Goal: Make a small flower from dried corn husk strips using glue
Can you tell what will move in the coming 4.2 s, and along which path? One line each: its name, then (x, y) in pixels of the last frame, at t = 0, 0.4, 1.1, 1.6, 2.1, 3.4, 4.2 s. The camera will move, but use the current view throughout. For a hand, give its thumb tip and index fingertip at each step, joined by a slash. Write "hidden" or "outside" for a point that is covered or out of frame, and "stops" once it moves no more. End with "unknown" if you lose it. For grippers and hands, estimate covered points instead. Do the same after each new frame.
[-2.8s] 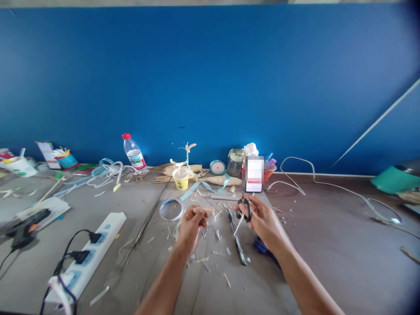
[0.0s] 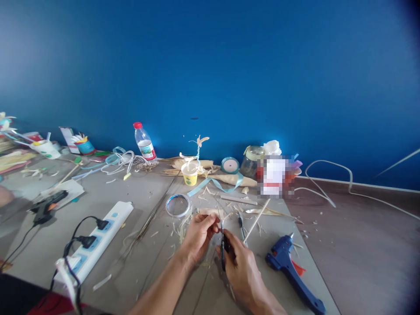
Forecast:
black-handled scissors: (222, 236) (222, 237) (223, 238) (223, 239) (220, 241) (219, 245) (219, 246)
bunch of corn husk petals: (216, 215) (216, 216) (215, 215) (214, 213) (209, 209) stops
left hand: (217, 215)/(219, 222) (218, 214)/(219, 222) (218, 214)/(220, 223) (217, 214)/(218, 223) (212, 209)/(209, 212) (205, 208)/(205, 222) (206, 208)/(204, 221)
right hand: (224, 248)/(219, 232) (223, 247)/(219, 233) (222, 249)/(219, 235) (223, 248)/(219, 235) (221, 252)/(217, 238) (215, 257)/(213, 247) (215, 257)/(214, 249)

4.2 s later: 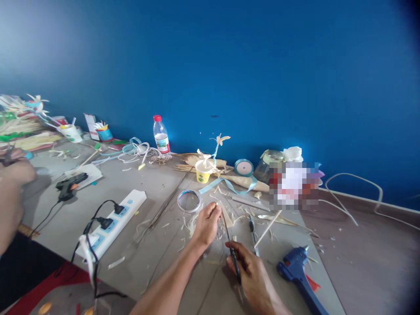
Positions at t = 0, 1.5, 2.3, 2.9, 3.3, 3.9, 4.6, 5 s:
black-handled scissors: (231, 246) (236, 245) (250, 238) (255, 235) (257, 231) (279, 231) stops
bunch of corn husk petals: (220, 207) (227, 213) (220, 215) (229, 219) (232, 219) (237, 220) (239, 220) (232, 223)
left hand: (220, 206)/(217, 219) (228, 214)/(221, 225) (224, 207)/(221, 216) (229, 212)/(225, 213) (232, 216)/(228, 218) (236, 220)/(232, 222) (236, 218)/(233, 226) (231, 213)/(227, 223)
right hand: (226, 256)/(224, 248) (230, 255)/(226, 245) (245, 247)/(240, 233) (258, 239)/(262, 221) (265, 228)/(256, 223) (247, 220)/(242, 225) (250, 217)/(247, 222) (237, 230)/(240, 209)

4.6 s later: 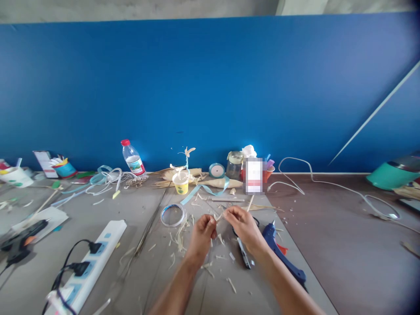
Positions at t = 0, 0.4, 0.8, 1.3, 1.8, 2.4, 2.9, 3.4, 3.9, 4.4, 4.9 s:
bunch of corn husk petals: (217, 219) (213, 224) (217, 222) (218, 222) (223, 227) (220, 213) (213, 212) (214, 213) (220, 216) (223, 216) (224, 217)
left hand: (215, 217)/(214, 226) (210, 215)/(209, 225) (214, 217)/(213, 226) (217, 233)/(216, 233) (222, 221)/(217, 226) (223, 223)/(219, 220) (215, 217)/(214, 219) (218, 220)/(214, 223) (222, 225)/(217, 225) (224, 222)/(220, 226) (225, 224)/(222, 225)
right hand: (225, 213)/(225, 219) (216, 228)/(217, 209) (222, 215)/(222, 220) (234, 211)/(233, 216) (231, 215)/(232, 221) (229, 215)/(227, 221) (228, 216)/(228, 223) (227, 216)/(228, 224) (226, 218)/(226, 225) (229, 218)/(232, 226) (229, 218)/(232, 226)

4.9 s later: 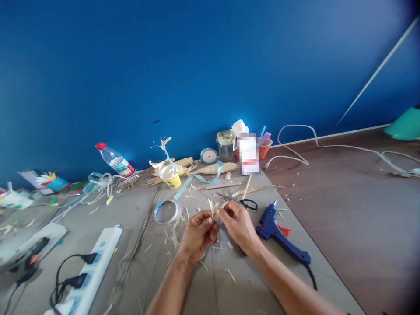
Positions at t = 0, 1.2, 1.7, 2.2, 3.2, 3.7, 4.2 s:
bunch of corn husk petals: (214, 209) (213, 210) (214, 209) (214, 209) (203, 205) (195, 204) (197, 207)
left hand: (215, 217)/(214, 217) (215, 218)/(214, 219) (214, 218)/(213, 219) (215, 218)/(214, 219) (203, 213)/(202, 216) (196, 215)/(195, 217) (198, 217)/(197, 220)
right hand: (220, 209)/(224, 217) (219, 210)/(222, 217) (218, 209)/(222, 217) (218, 209)/(221, 217) (220, 203)/(219, 203) (277, 239)/(277, 226) (288, 242)/(280, 226)

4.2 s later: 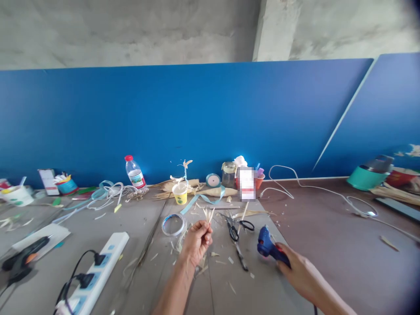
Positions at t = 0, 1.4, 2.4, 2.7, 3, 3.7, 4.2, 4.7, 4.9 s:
blue hot glue gun: (270, 248) (228, 234) (226, 235) (228, 233) (227, 234) (237, 227) (257, 232) (263, 240) (263, 240)
right hand: (281, 260)/(274, 247) (227, 241)/(231, 246) (226, 242)/(230, 247) (227, 241)/(229, 245) (226, 241)/(230, 246) (234, 238)/(234, 234) (257, 241)/(260, 240) (237, 229)/(232, 232) (217, 222)/(213, 227)

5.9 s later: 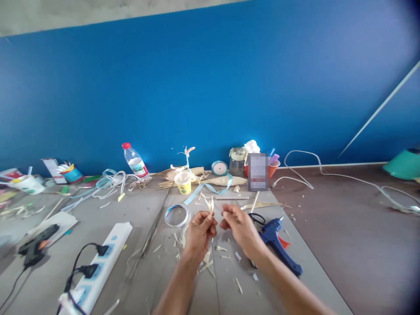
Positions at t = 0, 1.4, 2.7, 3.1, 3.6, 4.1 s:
right hand: (227, 211)/(225, 209) (268, 180)/(260, 173) (219, 218)/(216, 218) (218, 216)/(217, 221) (224, 218)/(222, 208) (227, 216)/(225, 210)

